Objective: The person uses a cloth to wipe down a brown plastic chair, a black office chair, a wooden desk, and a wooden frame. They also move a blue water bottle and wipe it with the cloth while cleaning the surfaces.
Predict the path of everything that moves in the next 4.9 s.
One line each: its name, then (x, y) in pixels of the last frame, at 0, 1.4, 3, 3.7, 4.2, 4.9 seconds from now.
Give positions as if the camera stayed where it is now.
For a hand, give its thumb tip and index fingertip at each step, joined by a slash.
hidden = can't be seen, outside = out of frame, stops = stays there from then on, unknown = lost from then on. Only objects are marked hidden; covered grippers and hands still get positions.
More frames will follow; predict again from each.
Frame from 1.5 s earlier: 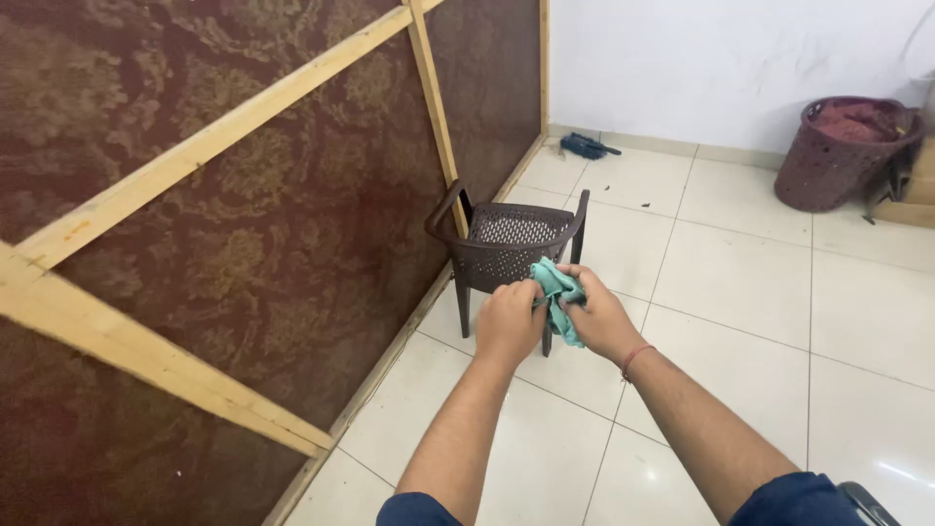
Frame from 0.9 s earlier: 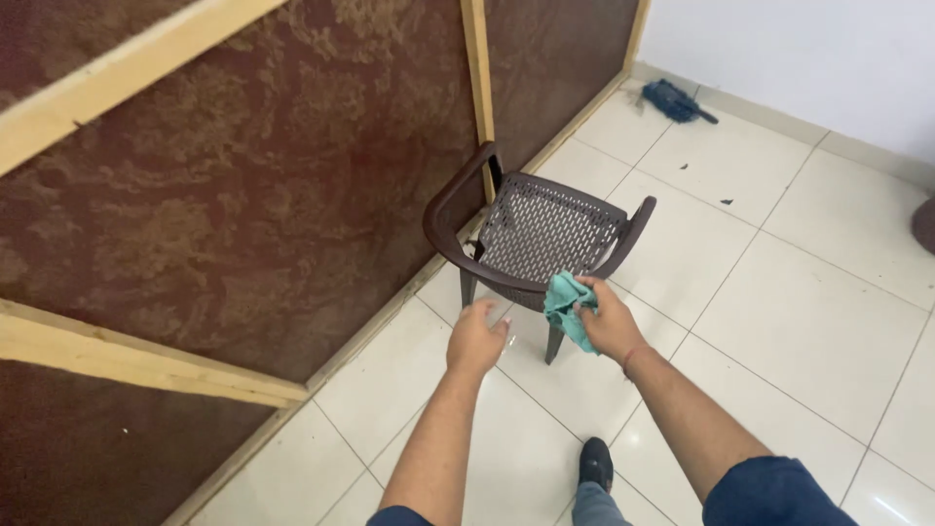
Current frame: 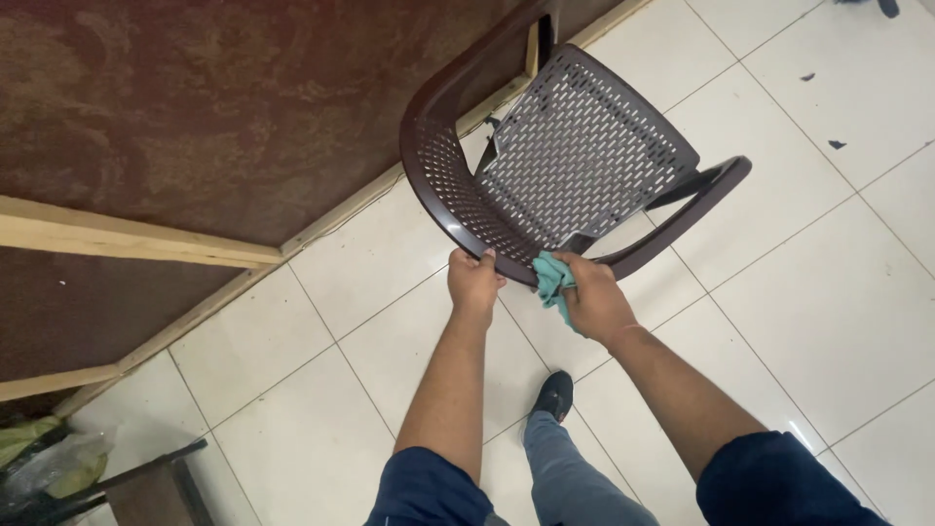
teal cleaning cloth: (552, 281) (261, 254) (297, 161) hidden hidden (440, 206)
brown plastic chair: (555, 172) (420, 210) (401, 217) (391, 236) (413, 230) (418, 197)
left hand: (491, 250)/(483, 255) (309, 277)/(254, 272) (278, 229)/(203, 208) (256, 230)/(252, 242) (298, 239)/(268, 228) (451, 257)/(417, 245)
right hand: (570, 291)/(554, 254) (304, 276)/(259, 252) (321, 170)/(299, 170) unknown

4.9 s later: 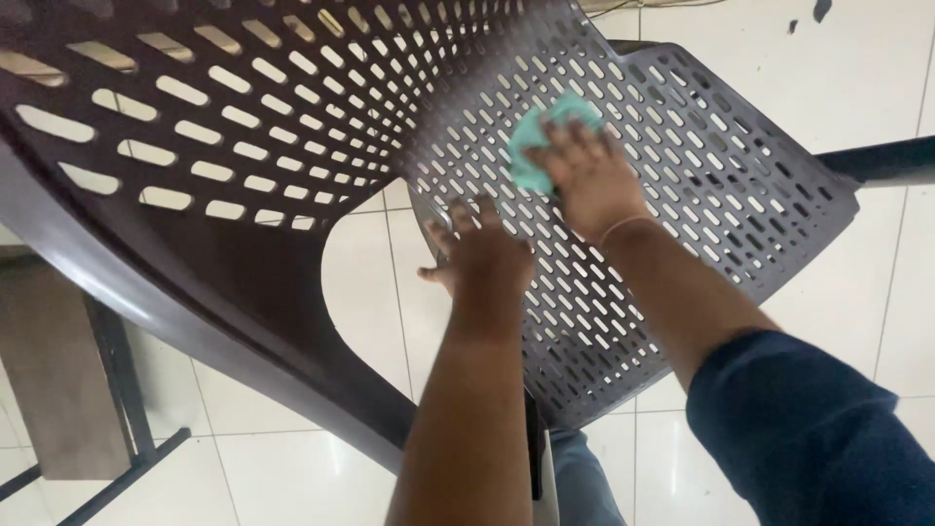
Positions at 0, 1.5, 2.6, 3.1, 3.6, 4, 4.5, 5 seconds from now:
teal cleaning cloth: (546, 139) (783, 165) (492, 176) outside (883, 63) outside outside outside
left hand: (517, 239)/(476, 186) (540, 260)/(496, 200) (571, 276)/(530, 225) outside (514, 10)/outside (786, 28)/outside (618, 94)/(622, 28) (368, 200)/(341, 137)
right hand: (568, 182)/(529, 147) (744, 225)/(758, 163) (504, 226)/(468, 196) outside (868, 138)/(879, 104) (865, 46)/(868, 7) (841, 42)/(828, 9) (449, 98)/outside

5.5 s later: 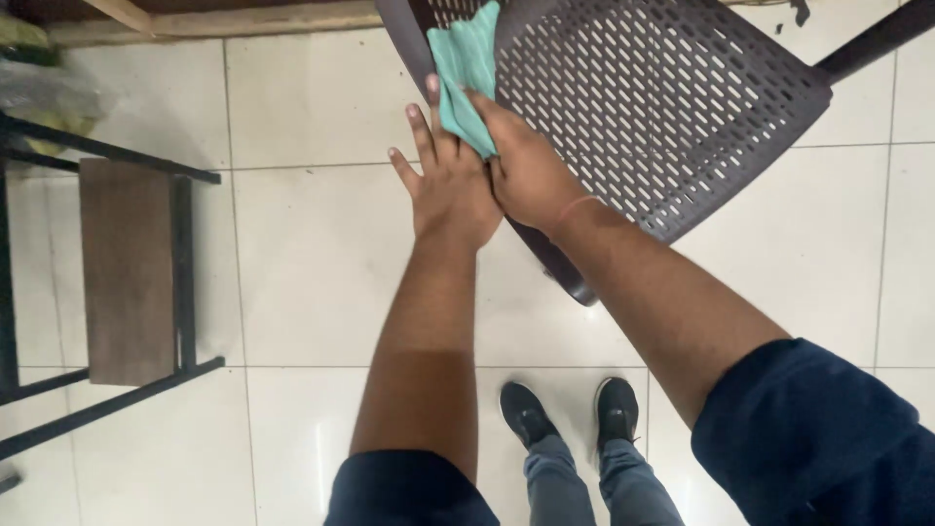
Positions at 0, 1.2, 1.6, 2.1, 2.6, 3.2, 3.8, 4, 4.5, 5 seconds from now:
teal cleaning cloth: (465, 76) (527, 203) (617, 279) (662, 223) (761, 152) (756, 134) (746, 142) (763, 167) (818, 293) outside
brown plastic chair: (599, 88) (599, 88) (589, 94) (565, 94) (533, 155) (513, 175) (442, 204) (423, 235) (400, 236) (367, 335)
left hand: (500, 157)/(463, 94) (522, 226)/(485, 198) (557, 247)/(463, 205) (507, 270)/(465, 259) (399, 328)/(379, 330) (395, 380)/(388, 390) outside outside outside outside
right hand: (496, 147)/(467, 88) (550, 257)/(539, 228) (638, 315)/(633, 294) (704, 263)/(693, 234) (792, 152)/(825, 124) (797, 130)/(788, 143) (816, 141)/(796, 133) (840, 156)/(805, 149) (915, 310)/(862, 279) outside

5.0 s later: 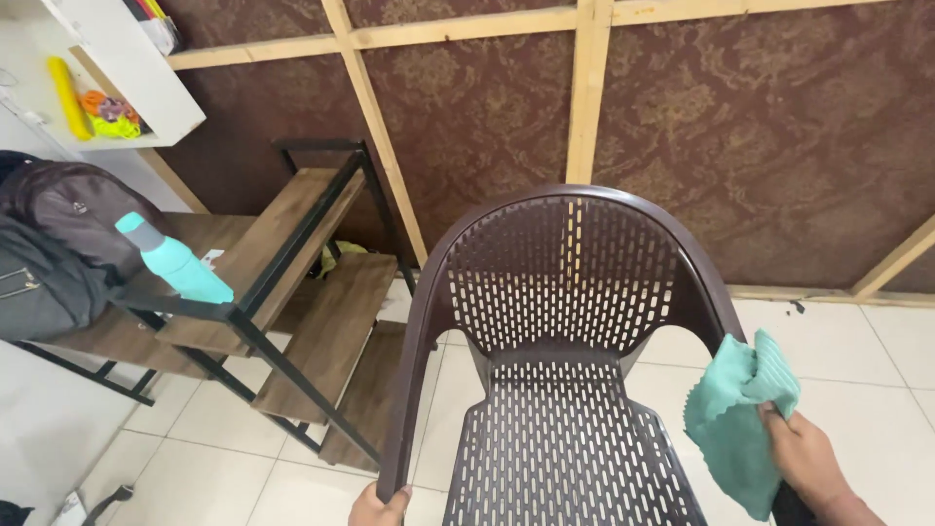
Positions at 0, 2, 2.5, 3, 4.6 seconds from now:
teal cleaning cloth: (739, 412) outside outside outside outside
brown plastic chair: (558, 394) outside outside outside outside
right hand: (766, 409)/(765, 418) outside outside outside outside/(21, 511)

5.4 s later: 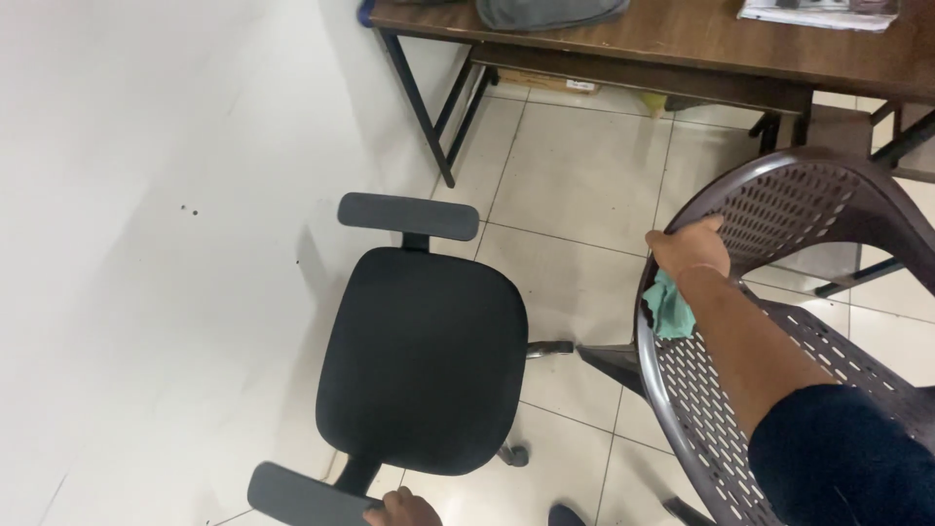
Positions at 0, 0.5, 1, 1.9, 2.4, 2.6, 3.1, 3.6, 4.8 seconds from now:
teal cleaning cloth: (668, 305) (623, 408) (699, 426) hidden hidden hidden (773, 423) (778, 373) (764, 371)
brown plastic chair: (796, 329) (727, 338) (744, 338) (765, 359) (722, 348) (706, 344) (667, 333) (665, 292) (657, 287)
black office chair: (424, 361) (415, 358) (398, 401) stops
left hand: (421, 517)/(402, 512) (358, 490)/(343, 493) (383, 424)/(358, 425) (677, 487)/(671, 464) unknown
right hand: (653, 234)/(720, 224) (583, 343)/(630, 285) (710, 498)/(676, 422) unknown

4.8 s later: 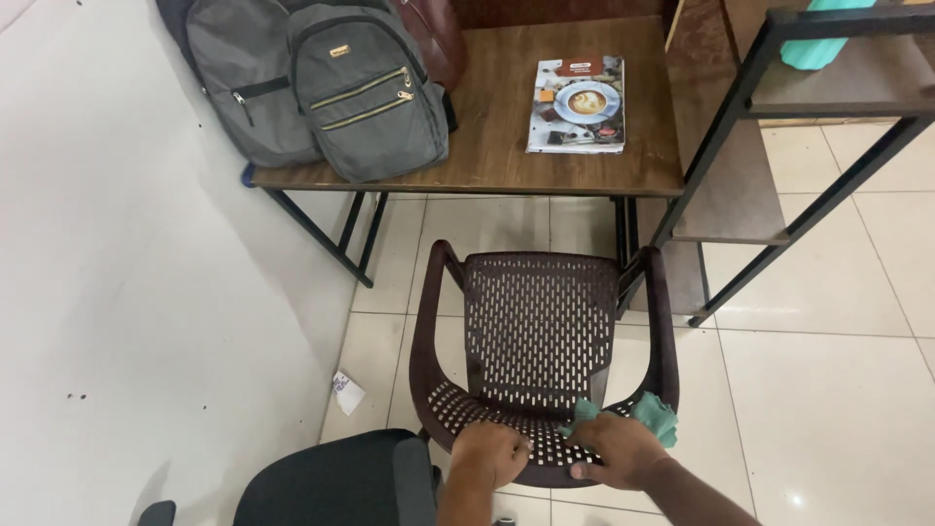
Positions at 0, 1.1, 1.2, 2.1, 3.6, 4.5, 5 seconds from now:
teal cleaning cloth: (636, 419) (452, 452) (443, 475) outside outside (441, 457) (426, 516)
brown plastic chair: (541, 351) (553, 366) stops
black office chair: (329, 488) (329, 488) (329, 488) outside (391, 466) (372, 477) (376, 497)
left hand: (526, 446)/(515, 457) (451, 439)/(451, 420) (436, 474)/(443, 458) outside outside outside outside
right hand: (573, 481)/(569, 441) (468, 471)/(438, 431) (463, 505)/(431, 467) outside outside (455, 488)/(439, 452) outside

